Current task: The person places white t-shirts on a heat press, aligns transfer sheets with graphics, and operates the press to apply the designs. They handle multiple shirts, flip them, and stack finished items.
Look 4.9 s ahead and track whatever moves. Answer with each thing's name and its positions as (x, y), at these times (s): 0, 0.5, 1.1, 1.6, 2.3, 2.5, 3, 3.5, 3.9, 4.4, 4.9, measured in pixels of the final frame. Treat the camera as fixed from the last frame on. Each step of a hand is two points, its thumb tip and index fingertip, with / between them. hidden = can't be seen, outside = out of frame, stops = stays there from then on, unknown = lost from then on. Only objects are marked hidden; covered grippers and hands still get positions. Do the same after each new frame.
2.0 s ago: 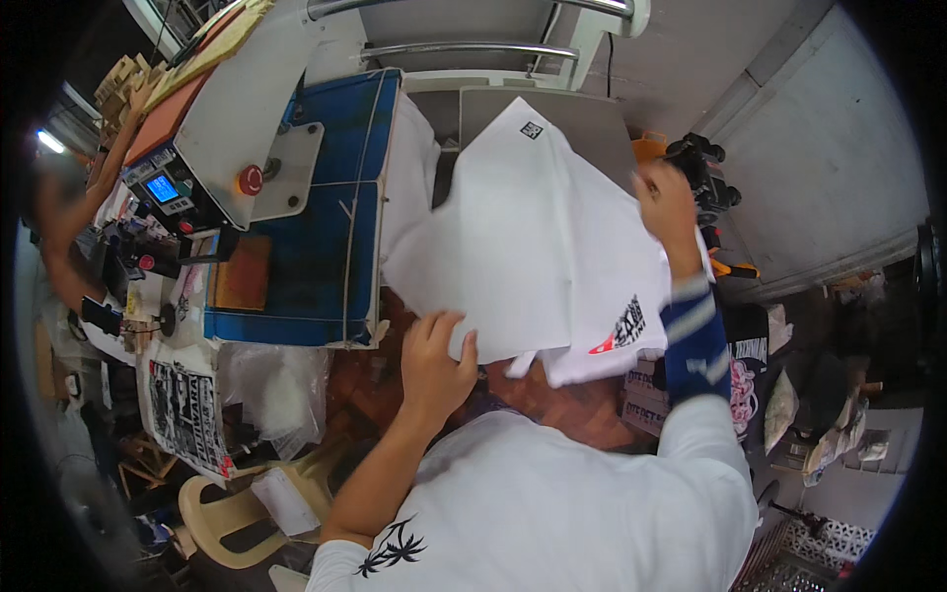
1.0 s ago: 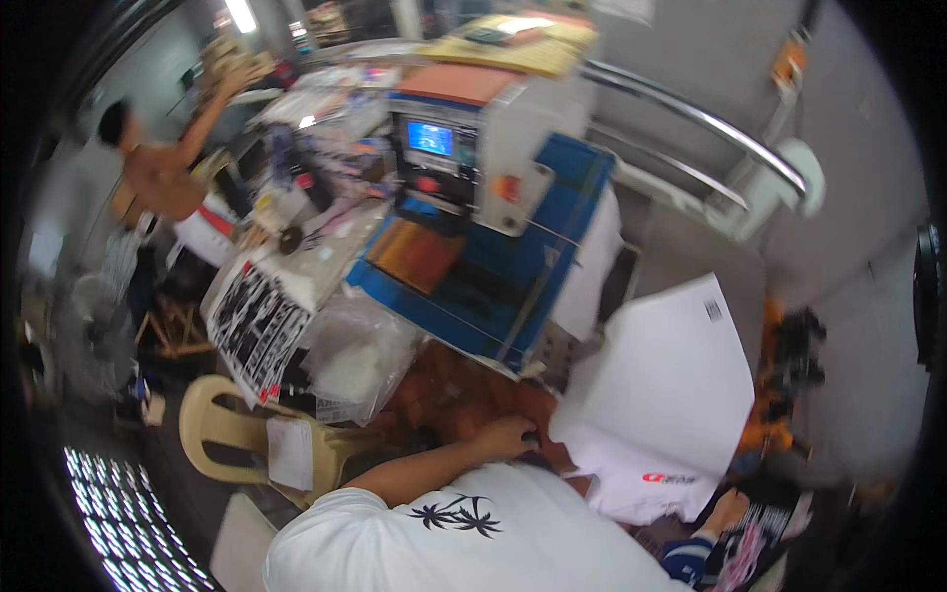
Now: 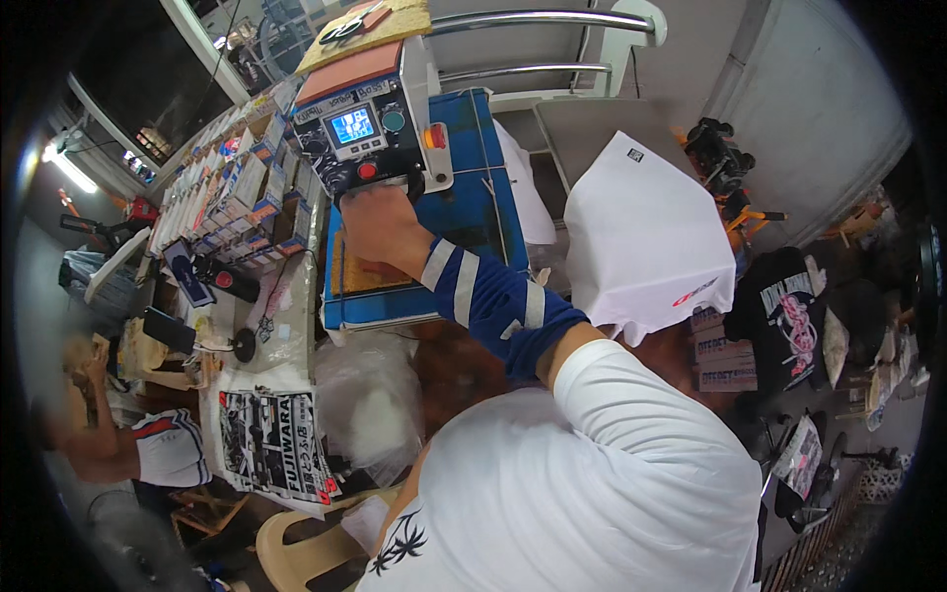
heat press head with blue plate: (400, 170) (388, 167) (399, 174) (468, 148) (635, 142) (656, 151) (632, 144) stops
white Initial D t-shirt: (525, 189) (525, 189) (525, 189) (525, 189) (525, 189) (525, 189) (436, 183) (397, 138) (393, 248) (403, 226) (419, 216)
left hand: (431, 460)/(433, 466) (442, 441)/(442, 448) (487, 429)/(479, 433) (473, 418)/(469, 421) (327, 343)/(331, 344) (331, 275)/(330, 272) (356, 247)/(356, 251) (267, 163)/(274, 159) (316, 332)/(318, 334) (349, 330)/(347, 327) (367, 258)/(367, 253)
right hand: (354, 229)/(356, 218) (354, 234)/(352, 219) (358, 232)/(360, 215) (461, 208)/(470, 184) (693, 123)/(728, 123) (722, 131)/(743, 129) (633, 149)/(661, 137) (529, 134)/(522, 137) (463, 262)/(469, 250) (401, 207)/(413, 178) (467, 173)/(475, 164)

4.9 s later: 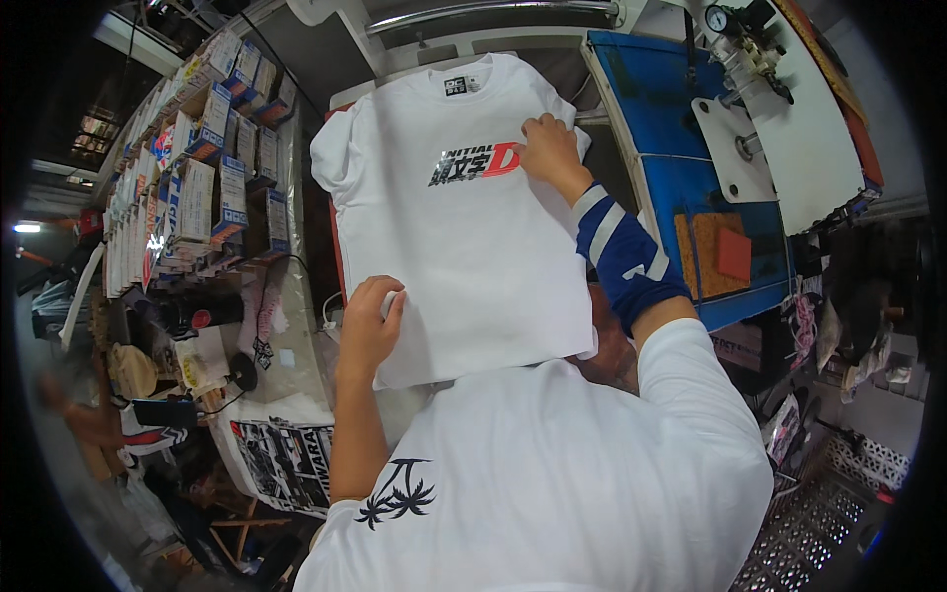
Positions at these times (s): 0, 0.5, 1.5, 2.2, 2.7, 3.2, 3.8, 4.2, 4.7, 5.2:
white Initial D t-shirt: (462, 222) (455, 227) (509, 338) (528, 430) (455, 428) (459, 403) (438, 207) (457, 217) (448, 204) (452, 204)
left hand: (398, 295)/(396, 288) (391, 318)/(387, 312) (510, 189)/(493, 106) (406, 454)/(412, 418) (311, 435)/(306, 429) (317, 413)/(323, 406) (265, 131)/(264, 145) (304, 116)/(307, 120) (405, 103)/(399, 88) (317, 113)/(312, 117)
right hand: (514, 144)/(524, 132) (524, 146)/(532, 140) (578, 270)/(548, 214) (743, 412)/(746, 401) (667, 389)/(664, 378) (642, 381)/(639, 374) (589, 49)/(598, 50) (561, 64)/(561, 73) (446, 98)/(454, 77) (542, 66)/(553, 70)

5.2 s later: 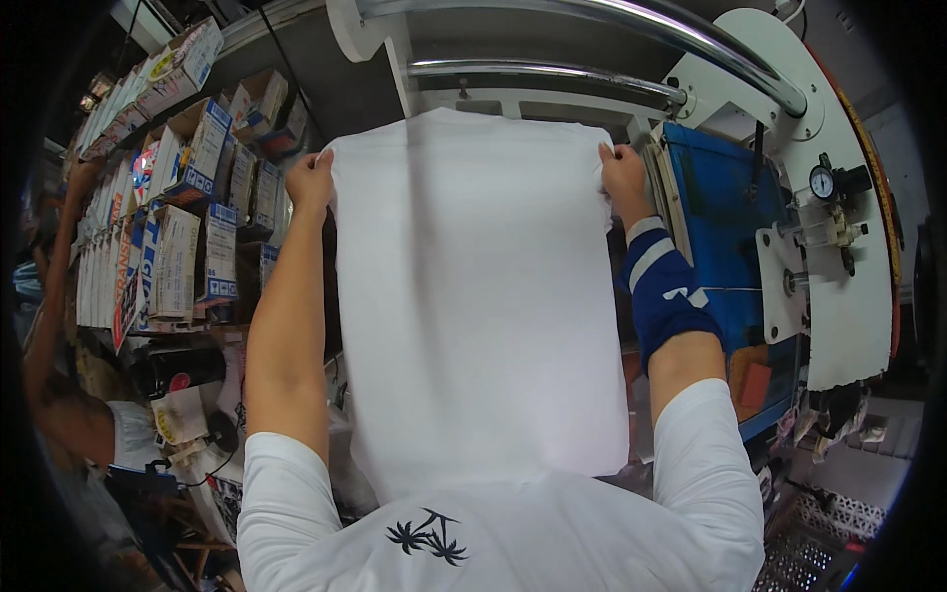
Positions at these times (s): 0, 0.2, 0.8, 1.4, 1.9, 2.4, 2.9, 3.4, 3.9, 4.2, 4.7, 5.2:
white Initial D t-shirt: (476, 296) (483, 296) (480, 318) (485, 351) (488, 345) (489, 320) (478, 318) (479, 316) (480, 323) (487, 334) (480, 310) (474, 297)
left hand: (332, 156)/(324, 158) (376, 148)/(372, 134) (439, 424)/(434, 384) (343, 448)/(341, 436) (347, 417)/(350, 407) (352, 406)/(363, 399) (340, 432)/(345, 426) (337, 426)/(340, 417) (334, 428)/(341, 419) (330, 427)/(336, 418) (364, 426)/(371, 422) (301, 251)/(318, 248)
right hand: (597, 150)/(606, 155) (561, 147)/(574, 134) (532, 395)/(542, 350) (599, 433)/(598, 421) (611, 433)/(617, 425) (646, 407)/(640, 407) (636, 397)/(630, 402) (641, 386)/(629, 388) (638, 387)/(630, 383) (634, 390)/(623, 394) (616, 397)/(598, 401) (627, 220)/(618, 231)

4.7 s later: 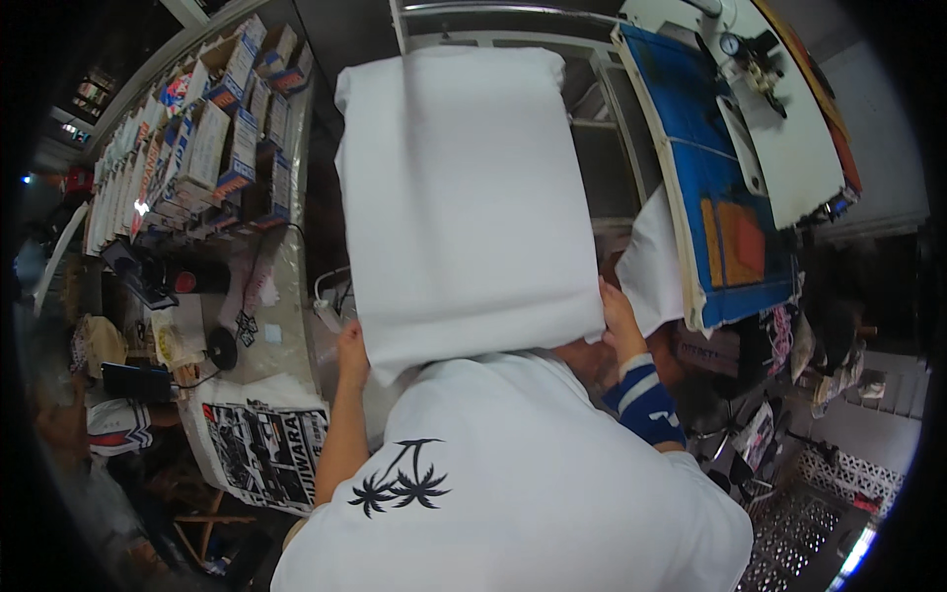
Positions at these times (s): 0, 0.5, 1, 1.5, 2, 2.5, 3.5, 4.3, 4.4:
white Initial D t-shirt: (466, 204) (460, 191) (461, 197) (457, 196) (466, 186) (463, 182) (464, 196) (463, 219) (463, 219)
left hand: (360, 320)/(367, 320) (308, 157)/(323, 158) (336, 92)/(336, 101) (323, 98)/(316, 108) (337, 88)/(330, 97) (443, 83)/(446, 70) (346, 117)/(348, 122) (346, 312)/(352, 305) (347, 310)/(353, 303)
right hand: (599, 277)/(583, 285) (589, 118)/(584, 132) (558, 80)/(560, 95) (561, 71)/(567, 84) (569, 75)/(580, 86) (459, 85)/(463, 75) (566, 93)/(568, 105) (625, 277)/(616, 281) (626, 277)/(617, 280)

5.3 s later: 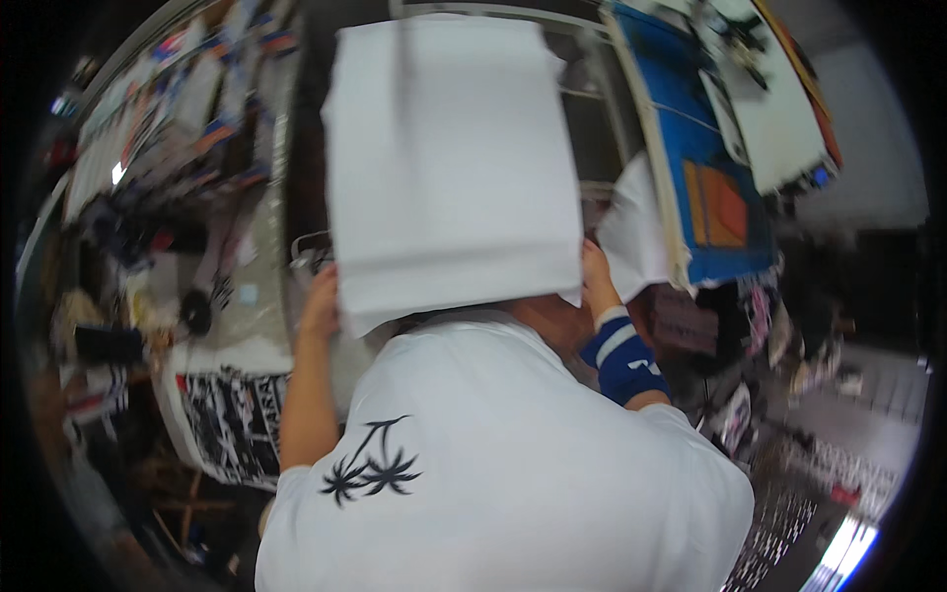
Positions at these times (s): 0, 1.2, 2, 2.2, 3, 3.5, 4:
Fujiwara car graphic transfer sheet: (234, 425) (199, 473) (474, 174) (468, 158) (463, 155) (464, 147) (458, 145)
left hand: (349, 270)/(358, 262) (198, 511)/(198, 499) (436, 217)/(425, 184) (437, 200)/(426, 163) (450, 53)/(452, 39) (359, 51)/(359, 48) (381, 58)/(389, 44)
right hand: (577, 239)/(568, 236) (476, 328)/(474, 328) (531, 179)/(529, 175) (536, 184)/(536, 177) (461, 52)/(462, 41) (562, 50)/(563, 48) (529, 181)/(534, 155)

